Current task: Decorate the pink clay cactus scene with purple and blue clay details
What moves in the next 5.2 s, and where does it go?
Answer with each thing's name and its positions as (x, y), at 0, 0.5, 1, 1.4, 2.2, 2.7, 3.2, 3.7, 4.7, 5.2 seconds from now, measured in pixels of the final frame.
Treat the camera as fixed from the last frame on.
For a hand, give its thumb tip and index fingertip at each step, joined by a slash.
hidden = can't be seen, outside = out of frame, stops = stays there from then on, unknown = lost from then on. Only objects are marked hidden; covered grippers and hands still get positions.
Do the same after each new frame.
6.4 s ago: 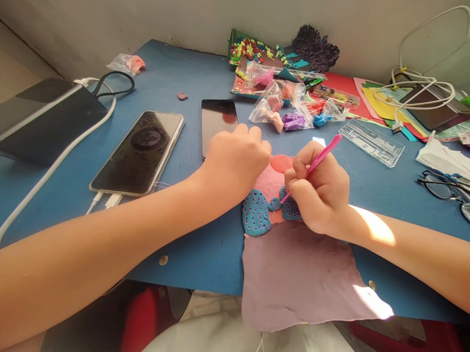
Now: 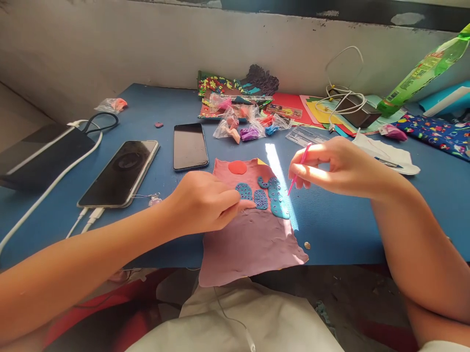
pink sculpting tool: (298, 169) (282, 167) hidden hidden hidden (291, 184) (291, 184) hidden hidden hidden
purple clay lump: hidden hidden (242, 179) (245, 183) (240, 157) (242, 153) (246, 147) (236, 152) (227, 170) (187, 136)
left hand: (248, 202)/(220, 211) (229, 163)/(215, 185) (246, 170)/(248, 179) (260, 191)/(251, 194) (220, 161)/(226, 151) (207, 152)/(213, 159) (209, 144)/(200, 161) (222, 138)/(223, 167) (235, 160)/(211, 180) (223, 140)/(195, 161)
right hand: (288, 172)/(301, 188) (286, 170)/(306, 182) (242, 206)/(237, 162) (253, 193)/(239, 175) (271, 161)/(262, 157) (272, 156)/(273, 157) (286, 147)/(280, 151) (271, 171)/(261, 167) (249, 188)/(249, 163) (246, 203)/(249, 176)

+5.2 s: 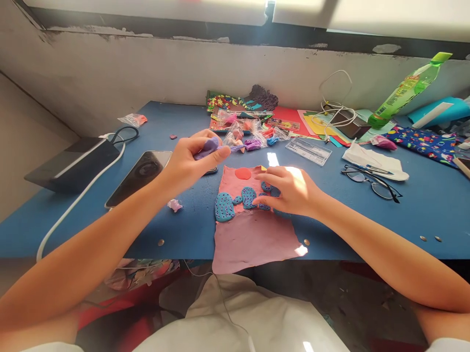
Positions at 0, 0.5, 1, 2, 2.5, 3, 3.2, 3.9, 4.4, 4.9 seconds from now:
pink clay cactus scene: (253, 217) (254, 216) (255, 216) (256, 207) (256, 205) (259, 202) (259, 203) (259, 202) (261, 210) (262, 209)
purple clay lump: (209, 148) (189, 136) (162, 110) (199, 147) (200, 148) (200, 148) (201, 149) (202, 150) (202, 150) (204, 155)
left hand: (236, 151)/(212, 167) (179, 97)/(197, 142) (180, 109)/(166, 120) (213, 132)/(197, 146) (216, 136)/(200, 147) (217, 132)/(198, 147) (216, 133)/(197, 147) (208, 138)/(201, 147) (209, 138)/(202, 148) (212, 141)/(206, 150)
right hand: (252, 203)/(254, 180) (247, 208)/(244, 184) (247, 208)/(242, 186) (250, 202)/(247, 182) (251, 198)/(250, 179) (255, 192)/(256, 175) (255, 191)/(256, 175) (256, 191)/(256, 175) (255, 204)/(252, 183) (257, 204)/(253, 186)

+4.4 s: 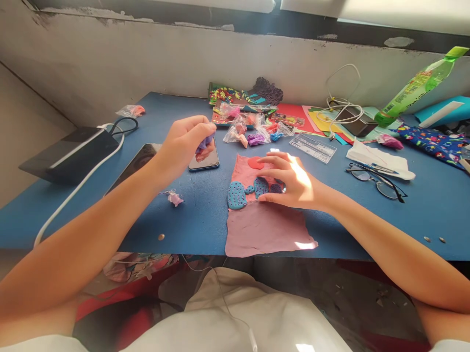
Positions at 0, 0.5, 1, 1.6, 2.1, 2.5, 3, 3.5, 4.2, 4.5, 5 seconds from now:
purple clay lump: (206, 142) (207, 147) (208, 150) (209, 150) (210, 150) (210, 153) (210, 153) (211, 154) hidden hidden hidden
left hand: (212, 130)/(205, 140) (215, 133)/(210, 142) (218, 136)/(211, 144) (220, 136)/(212, 145) (221, 136)/(210, 145) (222, 139)/(211, 147) (223, 139)/(211, 148) (224, 140)/(212, 148) (226, 143)/(213, 150) (227, 141)/(212, 151) (220, 156)/(217, 154)
right hand: (258, 200)/(256, 179) (260, 200)/(256, 181) (259, 200)/(256, 180) (259, 200)/(256, 181) (259, 201)/(258, 180) (259, 200)/(256, 181) (260, 199)/(256, 181) (261, 200)/(255, 179) (257, 201)/(257, 187) (257, 198)/(256, 186) (253, 203)/(248, 190)

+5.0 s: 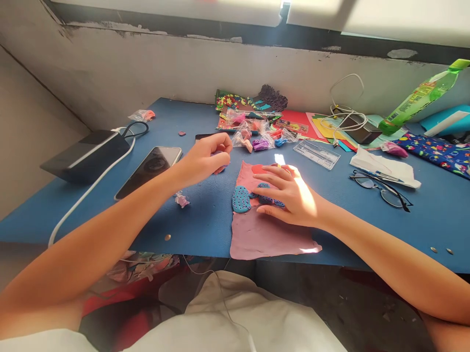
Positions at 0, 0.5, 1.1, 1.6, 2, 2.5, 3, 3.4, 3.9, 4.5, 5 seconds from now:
pink sculpting tool: hidden hidden hidden hidden hidden hidden hidden hidden (306, 196) (306, 196) (296, 180)
pink clay cactus scene: (268, 211) (267, 211) (270, 213) (273, 209) (276, 209) (276, 208) (273, 205) (274, 196) (274, 197) (270, 197) (262, 198)
left hand: (227, 161)/(224, 159) (234, 182)/(229, 193) (241, 185)/(242, 192) (245, 205)/(249, 186) (245, 204)/(242, 188) (245, 203)/(246, 183) (243, 201)/(244, 185) (239, 182)/(236, 179) (237, 174)/(219, 184) (235, 175)/(220, 184) (234, 175)/(228, 180)
right hand: (257, 206)/(252, 194) (255, 197)/(249, 194) (253, 194)/(246, 193) (259, 192)/(254, 191) (252, 206)/(249, 184) (251, 208)/(248, 180) (262, 186)/(259, 177) (275, 171)/(269, 168) (289, 161)/(285, 164) (299, 175)/(293, 180) (293, 180)/(294, 186)

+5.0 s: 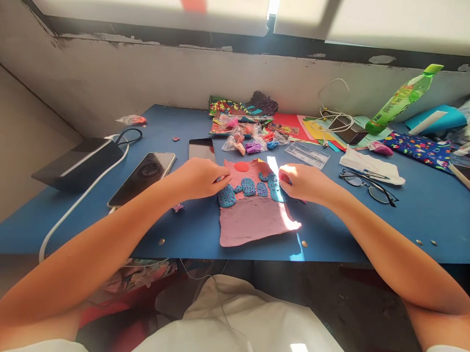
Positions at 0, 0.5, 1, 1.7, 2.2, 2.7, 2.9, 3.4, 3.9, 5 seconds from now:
pink sculpting tool: (286, 181) (292, 186) (286, 158) (288, 161) (287, 168) (287, 174) (287, 174) (285, 171) (285, 168) (279, 173)
right hand: (285, 181)/(285, 186) (285, 184)/(288, 182) (285, 167)/(289, 166) (292, 158)/(296, 161) (291, 168)/(295, 176) (288, 171)/(296, 180) (288, 170)/(299, 181) (286, 165)/(294, 179) (283, 165)/(278, 175) (282, 165)/(279, 177)

